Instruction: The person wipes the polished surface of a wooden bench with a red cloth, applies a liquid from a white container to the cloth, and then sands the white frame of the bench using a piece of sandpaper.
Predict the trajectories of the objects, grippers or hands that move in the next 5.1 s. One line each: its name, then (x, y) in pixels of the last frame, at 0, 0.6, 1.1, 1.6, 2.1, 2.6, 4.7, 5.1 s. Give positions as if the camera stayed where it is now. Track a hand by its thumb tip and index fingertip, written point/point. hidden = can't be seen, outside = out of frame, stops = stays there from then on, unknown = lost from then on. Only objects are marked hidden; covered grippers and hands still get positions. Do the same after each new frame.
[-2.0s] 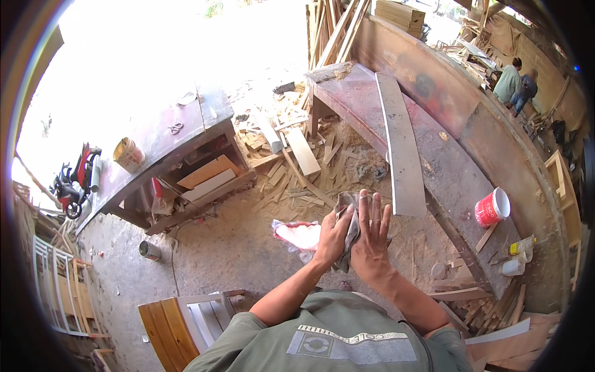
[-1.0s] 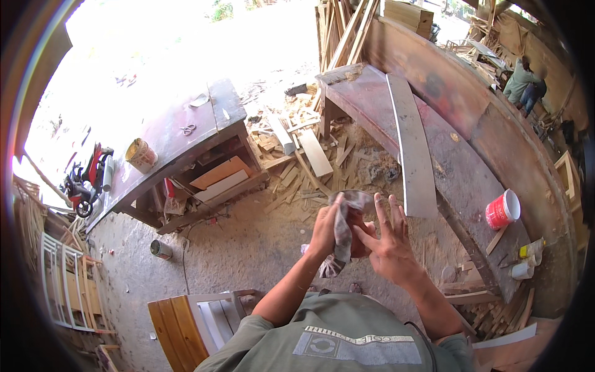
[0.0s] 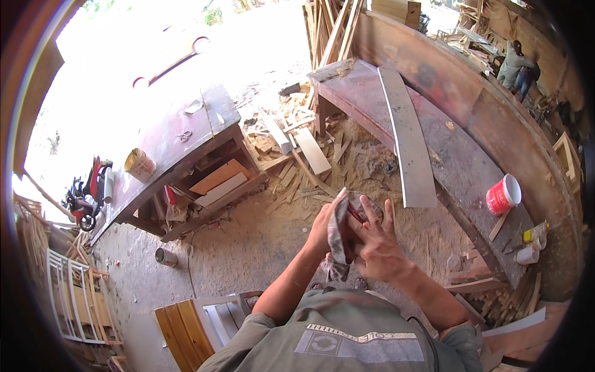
red and grey cloth: (342, 234) (341, 239) (332, 235) (340, 235) (330, 256) (335, 240) (352, 215) (362, 223)
left hand: (345, 201)/(351, 204) (345, 216)/(348, 212) (320, 208)/(333, 218) (337, 218)/(341, 226) (344, 222)/(344, 237) (336, 227)/(339, 232) (327, 176)/(368, 177) (307, 180)/(373, 174)
right hand: (355, 257)/(348, 233) (352, 257)/(342, 240) (344, 265)/(333, 242) (342, 263)/(334, 235) (360, 265)/(357, 258) (357, 272)/(350, 259) (353, 291)/(390, 200) (370, 255)/(386, 187)

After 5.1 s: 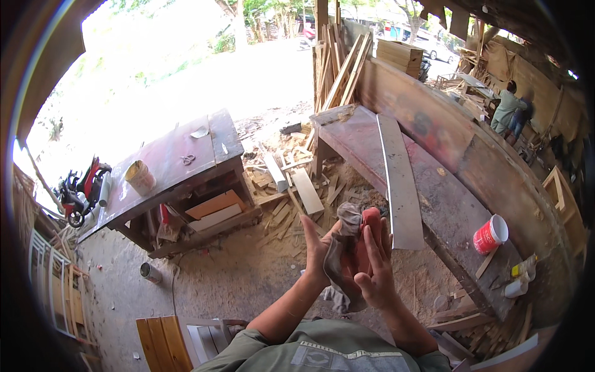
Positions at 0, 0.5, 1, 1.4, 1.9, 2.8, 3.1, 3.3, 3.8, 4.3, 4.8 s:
red and grey cloth: (351, 255) (360, 261) (373, 266) (367, 270) (347, 270) (350, 266) (344, 253) (353, 268) (363, 268) (351, 264) (345, 267)
left hand: (305, 216)/(363, 214) (329, 214)/(328, 198) (357, 231)/(382, 236) (350, 237)/(373, 237) (366, 220)/(377, 231) (363, 196)/(368, 217) (358, 188)/(366, 207) (383, 205)/(381, 210) (390, 202)/(387, 218) (392, 213)/(390, 206) (376, 231)/(371, 231)
right hand: (357, 281)/(374, 226) (446, 247)/(389, 232) (442, 239)/(394, 233) (395, 269)/(412, 223) (371, 284)/(381, 226) (385, 283)/(389, 220) (407, 291)/(410, 215) (377, 283)/(405, 212) (401, 275)/(411, 205) (376, 272)/(407, 205) (344, 285)/(354, 230)

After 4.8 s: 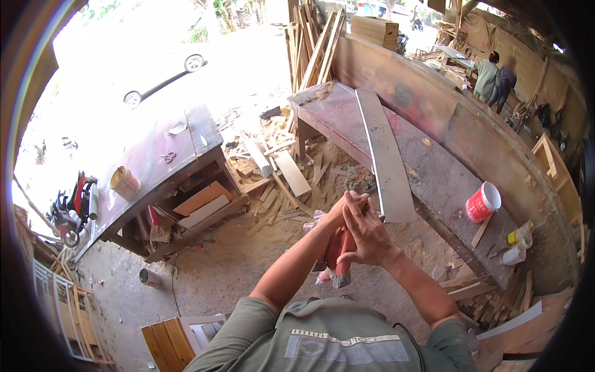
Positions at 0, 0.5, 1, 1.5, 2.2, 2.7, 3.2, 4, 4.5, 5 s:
red and grey cloth: (338, 247) (342, 235) (333, 242) (322, 282) (333, 289) (336, 284) (346, 265) (363, 262) (343, 294) (346, 283)
left hand: (367, 207)/(361, 207) (338, 188)/(354, 196) (332, 185)/(337, 194) (368, 250)/(358, 272) (358, 244)/(365, 255) (358, 243)/(365, 256) (334, 233)/(335, 263) (358, 240)/(369, 254) (352, 264)/(358, 242) (347, 251)/(351, 238)
right hand: (338, 265)/(342, 208) (327, 284)/(330, 228) (319, 289)/(316, 229) (336, 335)/(352, 304) (342, 315)/(359, 292) (326, 304)/(358, 288) (375, 312)/(394, 272) (342, 285)/(353, 280) (342, 283)/(338, 276) (349, 255)/(361, 251)

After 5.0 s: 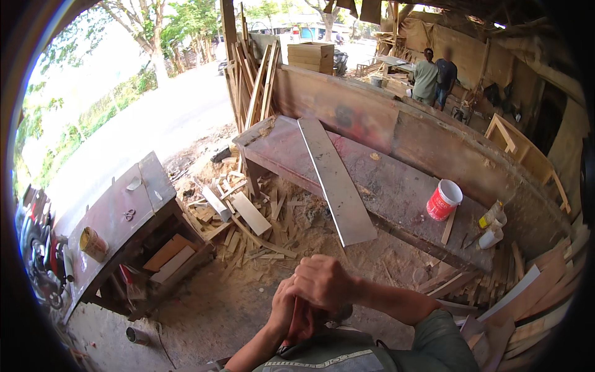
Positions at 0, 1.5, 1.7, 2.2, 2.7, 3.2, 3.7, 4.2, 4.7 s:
red and grey cloth: (304, 318) (291, 269) (279, 272) (233, 250) (209, 239) (205, 239) (210, 228) (223, 226) (225, 224)
left hand: (299, 287)/(301, 273) (259, 243)/(269, 243) (246, 250)/(257, 247) (228, 221)/(240, 224) (211, 227)/(218, 232) (204, 231)/(218, 232) (215, 238)/(225, 225) (222, 215)/(227, 221) (224, 234)/(232, 225)
right hand: (296, 294)/(306, 289) (321, 278)/(313, 254) (312, 265)/(293, 248) (257, 256)/(244, 241) (234, 256)/(230, 246) (234, 246)/(230, 239) (251, 241)/(239, 236) (252, 232)/(242, 221) (267, 245)/(246, 237)

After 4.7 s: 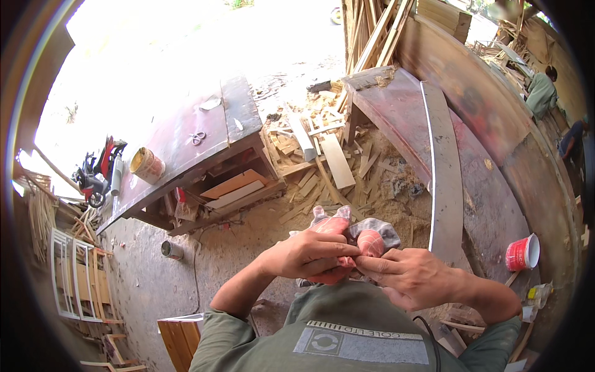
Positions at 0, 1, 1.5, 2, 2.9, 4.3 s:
red and grey cloth: (344, 244) (346, 262) (357, 250) (369, 246) (537, 165) (489, 207)
left hand: (339, 263)/(355, 251) (348, 240)/(363, 239) (360, 226)/(361, 235) (368, 239)/(373, 245) (372, 258)/(362, 246) (341, 340)/(345, 340)
right hand: (388, 289)/(366, 272) (386, 269)/(375, 244) (362, 270)/(359, 250) (365, 292)/(385, 250) (543, 180)/(547, 168) (438, 217)/(440, 222)

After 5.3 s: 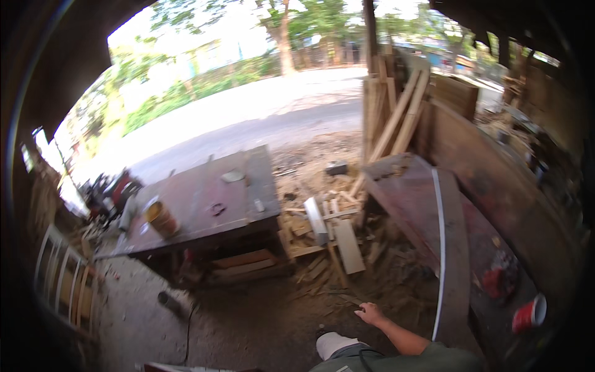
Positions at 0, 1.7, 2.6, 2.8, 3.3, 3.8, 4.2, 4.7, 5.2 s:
grey sandpaper sheet: (232, 176) (193, 171) (110, 330) (128, 328) (143, 353) (153, 371) (170, 370) (177, 359) (205, 365)
left hand: outside (247, 334)/(253, 335) (159, 347)/(159, 347) (158, 361)/(155, 365) outside outside stops
right hand: (354, 312)/(359, 306) (203, 179)/(203, 169) (166, 335)/(173, 349) (179, 346)/(184, 349) (160, 369)/(157, 365) (149, 366)/(147, 365) outside/(178, 371) (189, 370)/(200, 371) outside

